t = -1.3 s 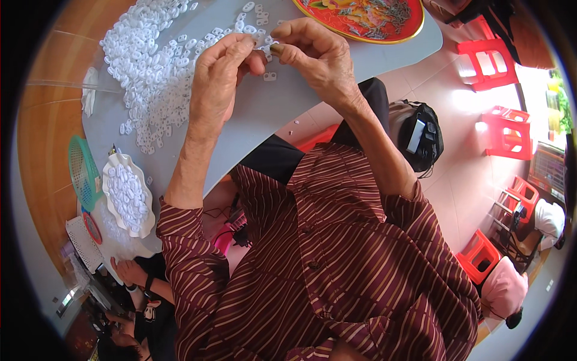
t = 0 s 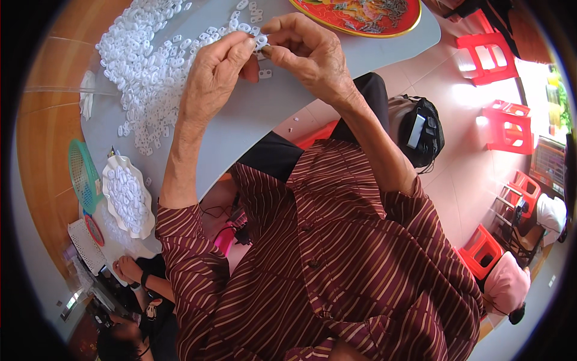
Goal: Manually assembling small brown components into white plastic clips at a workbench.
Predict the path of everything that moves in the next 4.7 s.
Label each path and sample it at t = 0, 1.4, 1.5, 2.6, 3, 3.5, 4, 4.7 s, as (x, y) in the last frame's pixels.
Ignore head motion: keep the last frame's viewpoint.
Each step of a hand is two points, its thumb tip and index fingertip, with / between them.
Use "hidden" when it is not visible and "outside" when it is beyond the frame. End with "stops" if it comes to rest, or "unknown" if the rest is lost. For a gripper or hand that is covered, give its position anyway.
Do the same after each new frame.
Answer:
left hand: (251, 43)/(255, 51) (249, 45)/(251, 47) (249, 45)/(251, 47) (255, 52)/(256, 56) (245, 48)/(252, 56) (254, 57)/(258, 64) (257, 58)/(261, 66) (220, 42)/(225, 45)
right hand: (270, 52)/(268, 34) (259, 64)/(266, 47) (260, 64)/(266, 47) (272, 53)/(268, 47) outside outside (243, 11)/(237, 9) (225, 21)/(229, 27)

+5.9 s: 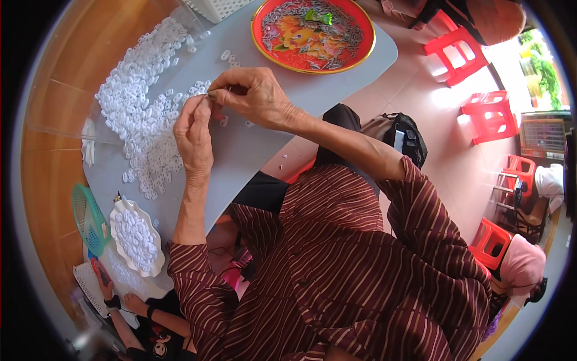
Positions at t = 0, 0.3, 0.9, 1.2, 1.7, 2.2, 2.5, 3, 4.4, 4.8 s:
white plastic clip base: (208, 96) (216, 100) (219, 105) (222, 103) (222, 100) (225, 99) (226, 100) (228, 100) (234, 99) (234, 99)
left hand: (202, 101)/(211, 96) (205, 104)/(213, 101) (212, 105)/(219, 103) (217, 105)/(224, 101) (218, 102)/(225, 102) (219, 103)/(225, 99) (220, 103)/(227, 101) (220, 101)/(228, 101) (230, 103)/(234, 104) (230, 104)/(235, 104)
right hand: (219, 94)/(216, 93) (229, 91)/(228, 88) (275, 47)/(274, 47) (282, 44)/(284, 40) (241, 89)/(238, 85) (231, 91)/(226, 82) (231, 90)/(227, 79) (232, 92)/(230, 84) (234, 89)/(237, 97) (235, 93)/(238, 96)

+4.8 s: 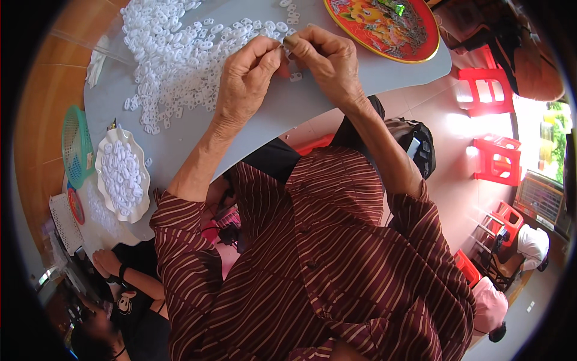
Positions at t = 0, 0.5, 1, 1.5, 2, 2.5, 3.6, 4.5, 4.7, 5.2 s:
white plastic clip base: (285, 49) (289, 44) (284, 44) (292, 36) (291, 39) (291, 41) (289, 41) (297, 38) (297, 38) (294, 35)
white plastic clip cap: hidden hidden (278, 1) (282, 30) (280, 31) hidden hidden hidden hidden hidden
white plastic clip cap: hidden hidden hidden hidden outside outside outside hidden hidden (293, 26)
left hand: (279, 52)/(283, 55) (272, 11)/(271, 12) (276, 2)/outside (276, 32)/(282, 34) (273, 43)/(279, 50) outside (279, 0)/outside (286, 39)/(286, 32) (286, 40)/(289, 31) (275, 30)/(281, 26)
right hand: (289, 43)/(288, 48) (296, 44)/(295, 46) (290, 46)/(290, 47) (303, 33)/(295, 34) (302, 35)/(296, 36) (297, 41)/(293, 44) (293, 42)/(290, 43) (305, 33)/(296, 35) (308, 31)/(299, 34) (304, 34)/(295, 31)

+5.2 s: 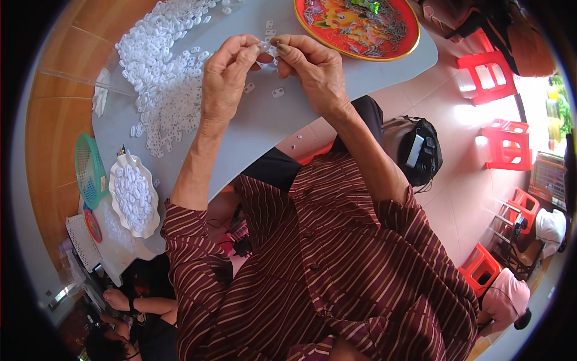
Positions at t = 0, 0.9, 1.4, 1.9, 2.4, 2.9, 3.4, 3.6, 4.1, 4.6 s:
white plastic clip base: (272, 51) (263, 60) (262, 62) (264, 59) (263, 60) (264, 67) (268, 70) (270, 73) (268, 59) hidden
left hand: (255, 49)/(261, 45) (249, 47)/(260, 56) (249, 49)/(258, 58) (257, 53)/(261, 67) (254, 50)/(256, 67) (253, 60)/(253, 63) (257, 62)/(256, 69) (258, 66)/(256, 73) (259, 59)/(258, 64) (278, 89)/(277, 92)
right hand: (281, 49)/(274, 48) (272, 61)/(270, 43) (271, 63)/(270, 45) (272, 64)/(270, 46) (266, 70)/(265, 49) (258, 79)/(266, 62) (262, 79)/(271, 69) (262, 81)/(273, 70) (272, 63)/(267, 57) outside

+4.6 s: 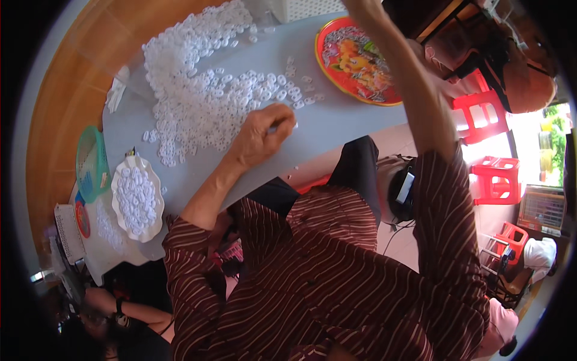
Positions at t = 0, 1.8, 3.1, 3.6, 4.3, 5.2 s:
white plastic clip base: hidden (271, 84) (289, 102) (291, 103) stops
left hand: (290, 122)/(288, 124) (268, 90)/(270, 93) (285, 102)/(289, 101) (287, 105)/(290, 104) stops
right hand: outside (280, 82)/(274, 74) (350, 51)/(349, 52) (352, 53)/(351, 50) (332, 62)/(331, 61) (333, 64)/(328, 59)

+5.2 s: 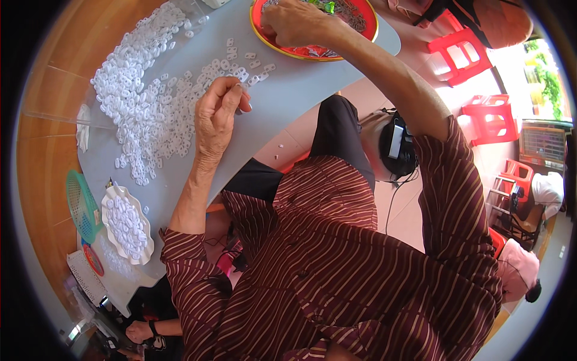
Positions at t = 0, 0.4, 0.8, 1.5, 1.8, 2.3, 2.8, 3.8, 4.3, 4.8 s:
left hand: (237, 88)/(243, 88) (237, 86)/(243, 88) (237, 84)/(244, 86) (241, 89)/(246, 91) (242, 88)/(245, 89) (246, 87)/(247, 86) (245, 89)/(245, 85) (245, 88)/(246, 85) (237, 82)/(241, 79) (168, 72)/(168, 67)
right hand: (282, 31)/(276, 27) (287, 31)/(287, 27) (250, 77)/(243, 69) (253, 78)/(247, 62) (252, 79)/(245, 70) (248, 75)/(254, 78) (246, 75)/(253, 78) (246, 76)/(253, 81) (249, 72)/(249, 79) (249, 80)/(251, 79)

